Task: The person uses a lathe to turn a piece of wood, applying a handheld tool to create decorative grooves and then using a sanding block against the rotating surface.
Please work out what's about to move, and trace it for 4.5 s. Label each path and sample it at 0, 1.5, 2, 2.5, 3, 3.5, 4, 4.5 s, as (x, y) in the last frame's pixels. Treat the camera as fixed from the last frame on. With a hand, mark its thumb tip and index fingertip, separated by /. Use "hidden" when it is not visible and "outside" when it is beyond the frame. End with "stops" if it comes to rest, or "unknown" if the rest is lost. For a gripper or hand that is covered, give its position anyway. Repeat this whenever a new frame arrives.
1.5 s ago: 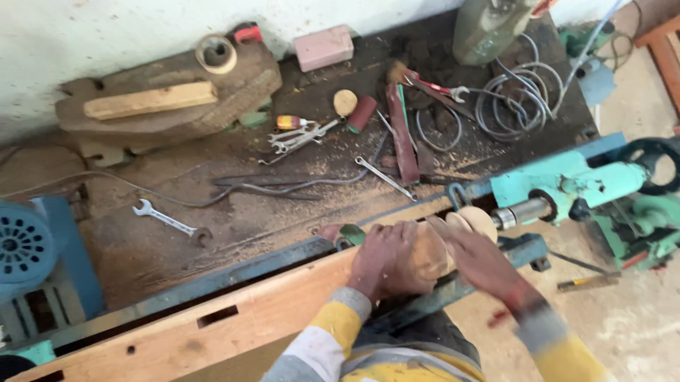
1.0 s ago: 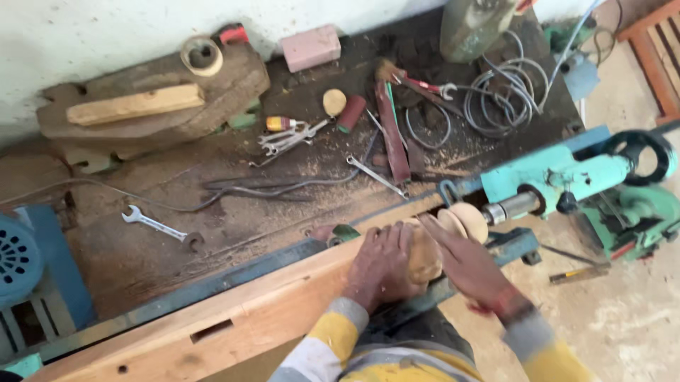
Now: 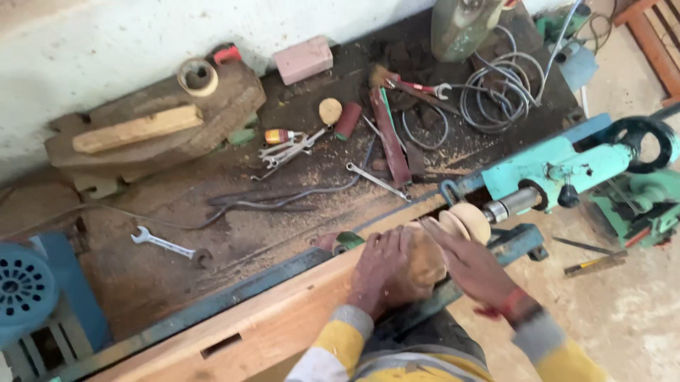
long wooden post with turned end: (266, 323) (274, 309) (282, 305) (264, 311) (262, 327) (260, 318) (262, 323) (258, 316)
small piece of sandpaper: (429, 225) (422, 221) (468, 206) (436, 222) (441, 232) (429, 212) (443, 231) hidden
right hand: (445, 251)/(429, 222) (440, 246)/(422, 215) (485, 212)/(482, 199) (427, 219)/(436, 214) (433, 228)/(442, 222) (423, 208)/(433, 209) (436, 229)/(445, 223) (424, 208)/(445, 211)

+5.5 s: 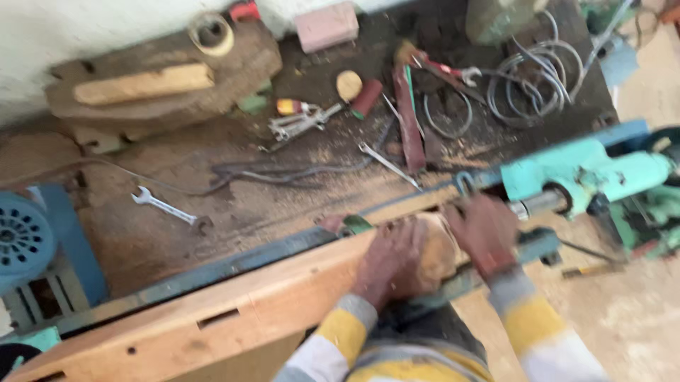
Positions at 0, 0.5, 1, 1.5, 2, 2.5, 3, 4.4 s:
long wooden post with turned end: (261, 298) (262, 306) (259, 300) (253, 297) (256, 311) (260, 302) (260, 300) (253, 296)
small piece of sandpaper: hidden hidden hidden hidden (461, 226) (470, 208) (478, 190) hidden
left hand: (434, 282)/(419, 222) (434, 289)/(420, 225) (429, 288)/(419, 224) (427, 281)/(409, 227) (431, 289)/(413, 231) (428, 279)/(408, 226) (435, 284)/(418, 211) (439, 266)/(413, 210)
right hand: (447, 210)/(458, 214) (450, 215)/(469, 220) (451, 213)/(464, 221) (443, 210)/(457, 219) (450, 223)/(464, 226) (444, 210)/(461, 215) (484, 185)/(489, 181) (447, 212)/(461, 222)

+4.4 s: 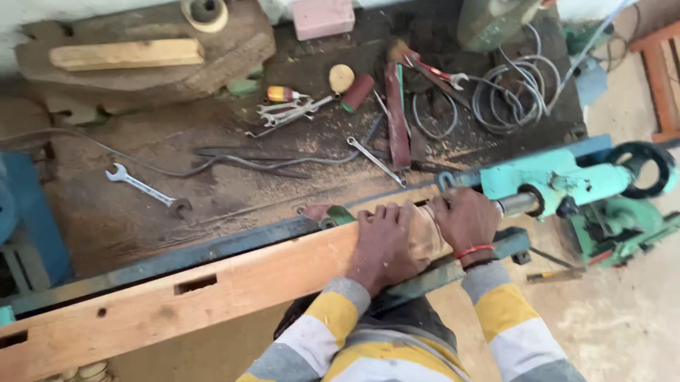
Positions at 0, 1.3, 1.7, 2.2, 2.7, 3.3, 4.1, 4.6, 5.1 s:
long wooden post with turned end: (244, 281) (249, 287) (247, 286) (252, 294) (249, 290) (253, 290) (255, 290) (251, 290) (251, 297)
left hand: (429, 258)/(407, 204) (429, 264)/(408, 211) (426, 259)/(403, 203) (433, 266)/(407, 208) (431, 260)/(407, 208) (431, 257)/(407, 216) (435, 253)/(410, 219) (427, 251)/(405, 210) (427, 252)/(405, 228)

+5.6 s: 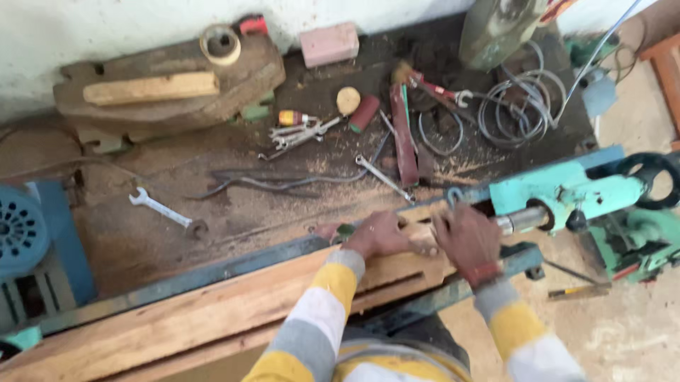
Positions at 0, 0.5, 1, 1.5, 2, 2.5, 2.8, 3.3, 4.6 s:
long wooden post with turned end: (257, 305) (255, 309) (253, 300) (255, 305) (252, 304) (245, 301) (238, 295) (251, 311) (257, 303)
left hand: (427, 254)/(399, 231) (423, 252)/(399, 235) (426, 239)/(390, 241) (427, 260)/(390, 227) (427, 267)/(398, 235) (423, 269)/(399, 232) (419, 263)/(395, 229) (427, 267)/(394, 229) (427, 256)/(392, 226)
right hand: (435, 213)/(447, 219) (438, 229)/(446, 234) (437, 218)/(452, 226) (440, 221)/(447, 224) (434, 217)/(446, 221) (428, 206)/(444, 213) (426, 205)/(443, 211) (438, 221)/(445, 223) (435, 209)/(451, 214)

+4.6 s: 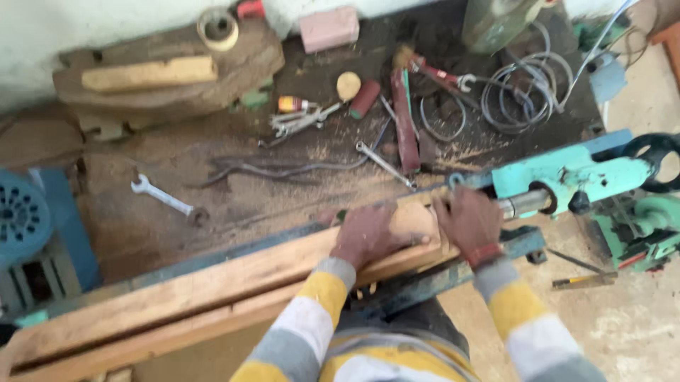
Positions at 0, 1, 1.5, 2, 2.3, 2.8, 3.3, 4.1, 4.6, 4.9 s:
left hand: (425, 242)/(392, 214) (422, 237)/(390, 213) (424, 263)/(395, 193) (425, 258)/(405, 200) (421, 259)/(400, 207) (418, 253)/(398, 215) (419, 253)/(399, 203) (421, 245)/(399, 201) stops
right hand: (435, 197)/(451, 202) (436, 203)/(452, 209) (437, 209)/(443, 212) (439, 201)/(447, 206) (440, 205)/(451, 210) (433, 198)/(444, 205) (442, 213)/(450, 216) (435, 194)/(448, 200) stops

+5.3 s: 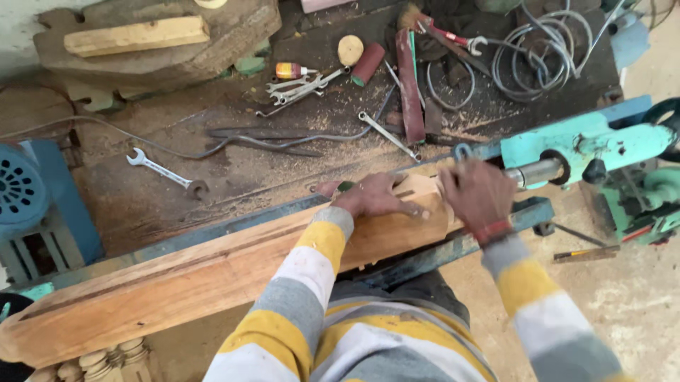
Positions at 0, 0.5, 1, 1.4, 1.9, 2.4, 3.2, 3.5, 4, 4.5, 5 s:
long wooden post with turned end: (253, 263) (252, 267) (248, 261) (242, 269) (239, 272) (228, 261) (243, 287) (261, 272) (257, 260) (256, 260) (246, 266)
small piece of sandpaper: hidden (450, 179) hidden hidden hidden hidden (480, 197) (478, 169) (462, 171) (460, 168) (461, 164)
left hand: (421, 219)/(403, 175) (419, 217)/(402, 178) (416, 214)/(396, 177) (414, 225)/(399, 189) (416, 233)/(394, 177) (412, 232)/(393, 177) (410, 238)/(394, 188) (444, 230)/(423, 181) (455, 228)/(445, 180) (455, 221)/(450, 170) (455, 219)/(456, 173)
right hand: (445, 168)/(458, 176) (442, 177)/(453, 182) (439, 170)/(454, 178) (437, 172)/(453, 176) (435, 181)/(448, 186) (429, 172)/(450, 177) (481, 186)/(491, 210) (486, 159)/(474, 175) (467, 159)/(475, 162) (464, 156)/(474, 161) (465, 153)/(474, 164)

